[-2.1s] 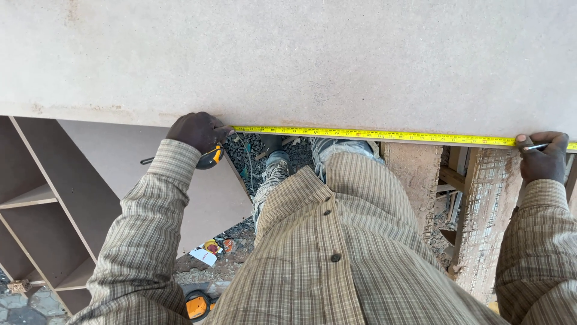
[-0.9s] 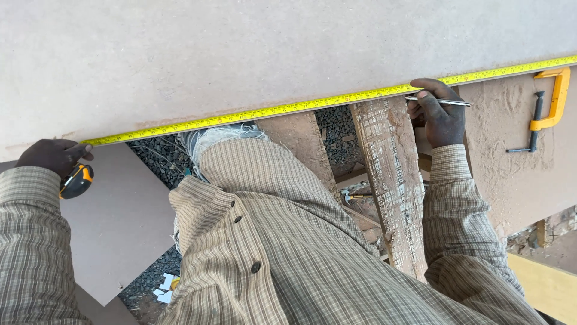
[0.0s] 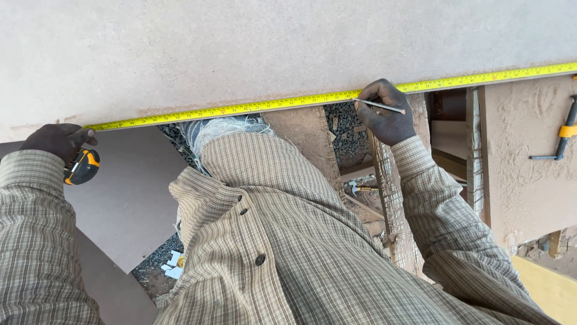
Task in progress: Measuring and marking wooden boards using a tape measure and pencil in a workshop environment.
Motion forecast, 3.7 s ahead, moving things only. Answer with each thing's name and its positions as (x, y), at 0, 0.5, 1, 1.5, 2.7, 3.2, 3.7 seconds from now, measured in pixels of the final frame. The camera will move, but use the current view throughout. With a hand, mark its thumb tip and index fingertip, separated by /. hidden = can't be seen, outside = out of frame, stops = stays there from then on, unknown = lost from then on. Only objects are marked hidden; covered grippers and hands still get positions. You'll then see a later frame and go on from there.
thin dark pencil: (380, 106) (396, 102) (386, 106) stops
left hand: (80, 152)/(97, 136) (85, 162)/(104, 128) (92, 141)/(100, 128) (84, 157)/(102, 127) (89, 146)/(104, 124) (97, 149)/(106, 121) (95, 150)/(108, 120)
right hand: (356, 102)/(364, 101) (372, 100)/(378, 98) (365, 104)/(369, 102) stops

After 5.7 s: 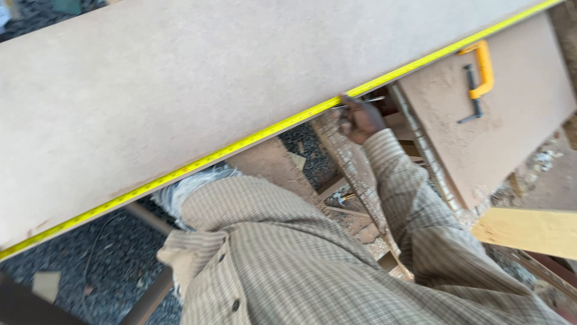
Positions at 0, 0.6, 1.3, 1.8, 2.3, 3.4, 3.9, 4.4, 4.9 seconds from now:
orange and black tape measure with yellow blade: (180, 173) (221, 143) (267, 126) (255, 128) (250, 130) (240, 138) (258, 135) (261, 140) (263, 157)
thin dark pencil: (362, 102) (368, 96) (359, 100) (353, 103) (337, 93) (335, 100) (326, 105) (329, 105) (332, 109)
right hand: (338, 95)/(337, 102) (346, 83)/(340, 97) (337, 91)/(328, 102) (331, 94)/(330, 85) (323, 92)/(321, 91) (318, 102)/(317, 99) (309, 106)/(309, 104) (312, 101)/(314, 97) (315, 99)/(318, 98)

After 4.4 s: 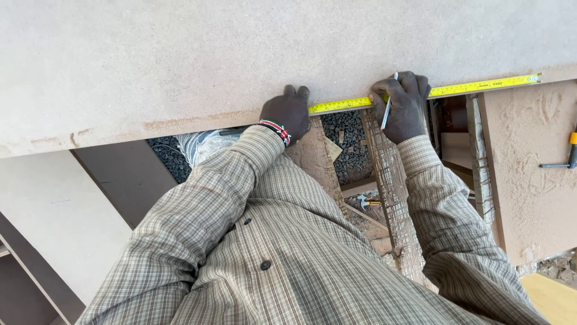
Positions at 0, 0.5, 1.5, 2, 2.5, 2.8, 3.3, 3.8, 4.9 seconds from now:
orange and black tape measure with yellow blade: (302, 120) (298, 137) (297, 140) (297, 141) (298, 141) (298, 141) (298, 142) (291, 136) (221, 154)
thin dark pencil: (389, 104) (391, 109) (396, 116) (390, 113) (391, 115) (391, 115) (392, 115) (387, 125) (554, 88)
left hand: (305, 120)/(304, 98) (310, 119)/(312, 101) (308, 118)/(313, 103) (308, 119)/(314, 103) (308, 119)/(315, 104) (309, 120)/(315, 104) (309, 119)/(315, 103) (314, 114)/(314, 111) (265, 135)/(248, 154)
right hand: (370, 93)/(374, 90) (375, 92)/(378, 92) (370, 108)/(373, 99) (366, 112)/(370, 105) (369, 109)/(370, 104) (368, 110)/(369, 106) (368, 110)/(369, 105) (358, 117)/(349, 121) (552, 59)/(538, 58)

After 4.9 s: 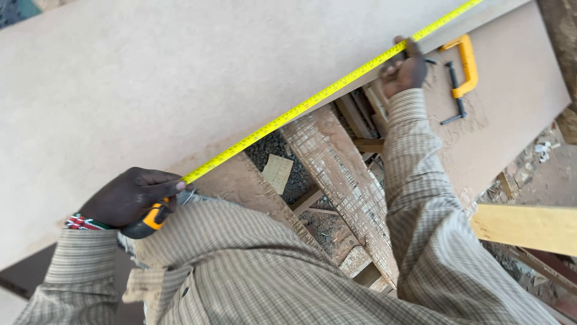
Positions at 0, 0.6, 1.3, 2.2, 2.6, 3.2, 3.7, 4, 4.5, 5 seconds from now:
orange and black tape measure with yellow blade: (148, 218) (257, 149) (253, 152) (224, 179) (229, 182) (231, 183) (231, 183) (231, 184) (229, 184) (211, 186)
thin dark pencil: (417, 59) (429, 61) (423, 64) (326, 112) (298, 115) (300, 115) (300, 115) (300, 115) (306, 112) (334, 124)
left hand: (185, 184)/(176, 208) (290, 115)/(287, 129) (288, 118)/(281, 131) (232, 146)/(226, 152) (233, 148)/(226, 152) (234, 150)/(226, 154) (233, 147)/(226, 153) (233, 147)/(226, 153) (234, 148)/(226, 150) (239, 153)/(231, 177)
right hand: (406, 37)/(396, 39) (422, 42)/(407, 41) (417, 46)/(403, 44) (303, 117)/(299, 103) (280, 124)/(279, 118) (280, 122)/(279, 117) (281, 121)/(280, 117) (281, 120)/(279, 117) (285, 120)/(284, 115) (339, 105)/(313, 113)

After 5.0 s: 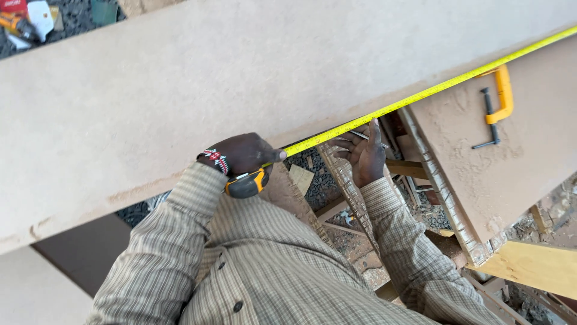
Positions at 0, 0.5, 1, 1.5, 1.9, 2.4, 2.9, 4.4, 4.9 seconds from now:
orange and black tape measure with yellow blade: (247, 183) (265, 175) (264, 164) (258, 156) (252, 154) (230, 110) (209, 40) (217, 41) (218, 41)
thin dark pencil: (367, 138) (422, 82) (412, 52) (409, 50) (401, 49) (390, 44) (341, 35) outside outside
left hand: (279, 155)/(268, 177) (309, 140)/(293, 166) (305, 124)/(287, 153) (299, 116)/(279, 146) (292, 114)/(273, 144) (256, 75)/(236, 95) (220, 5)/(202, 17) (223, 4)/(212, 17) (222, 2)/(210, 17)
right hand: (375, 120)/(348, 127) (428, 66)/(404, 69) (418, 34)/(394, 41) (415, 32)/(389, 40) (407, 30)/(382, 38) (391, 26)/(369, 36) (329, 26)/(322, 20) outside outside

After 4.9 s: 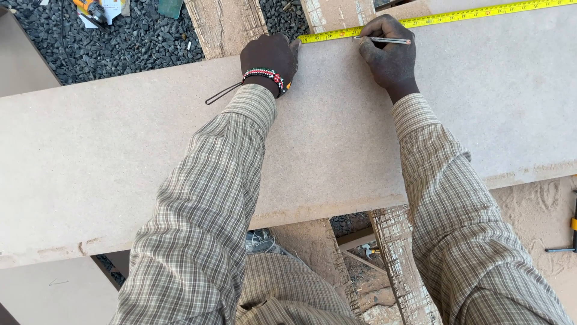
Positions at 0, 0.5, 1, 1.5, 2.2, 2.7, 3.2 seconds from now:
orange and black tape measure with yellow blade: (285, 83) (285, 82) (281, 165) (288, 237) (256, 262) (514, 255) outside
thin dark pencil: (384, 40) (385, 40) (345, 205) (343, 284) (288, 281) (512, 259) (495, 227)
left hand: (298, 42)/(280, 51) (298, 41)/(279, 52) (317, 152)/(307, 155) (322, 225)/(324, 204) (287, 224)/(275, 203) (378, 188)/(365, 169) (343, 27)/(325, 33)
right hand: (363, 41)/(363, 38) (362, 41)/(362, 38) (319, 214)/(309, 215) (328, 271)/(312, 252) (275, 272)/(270, 248) (500, 236)/(508, 245) (508, 215)/(502, 216)

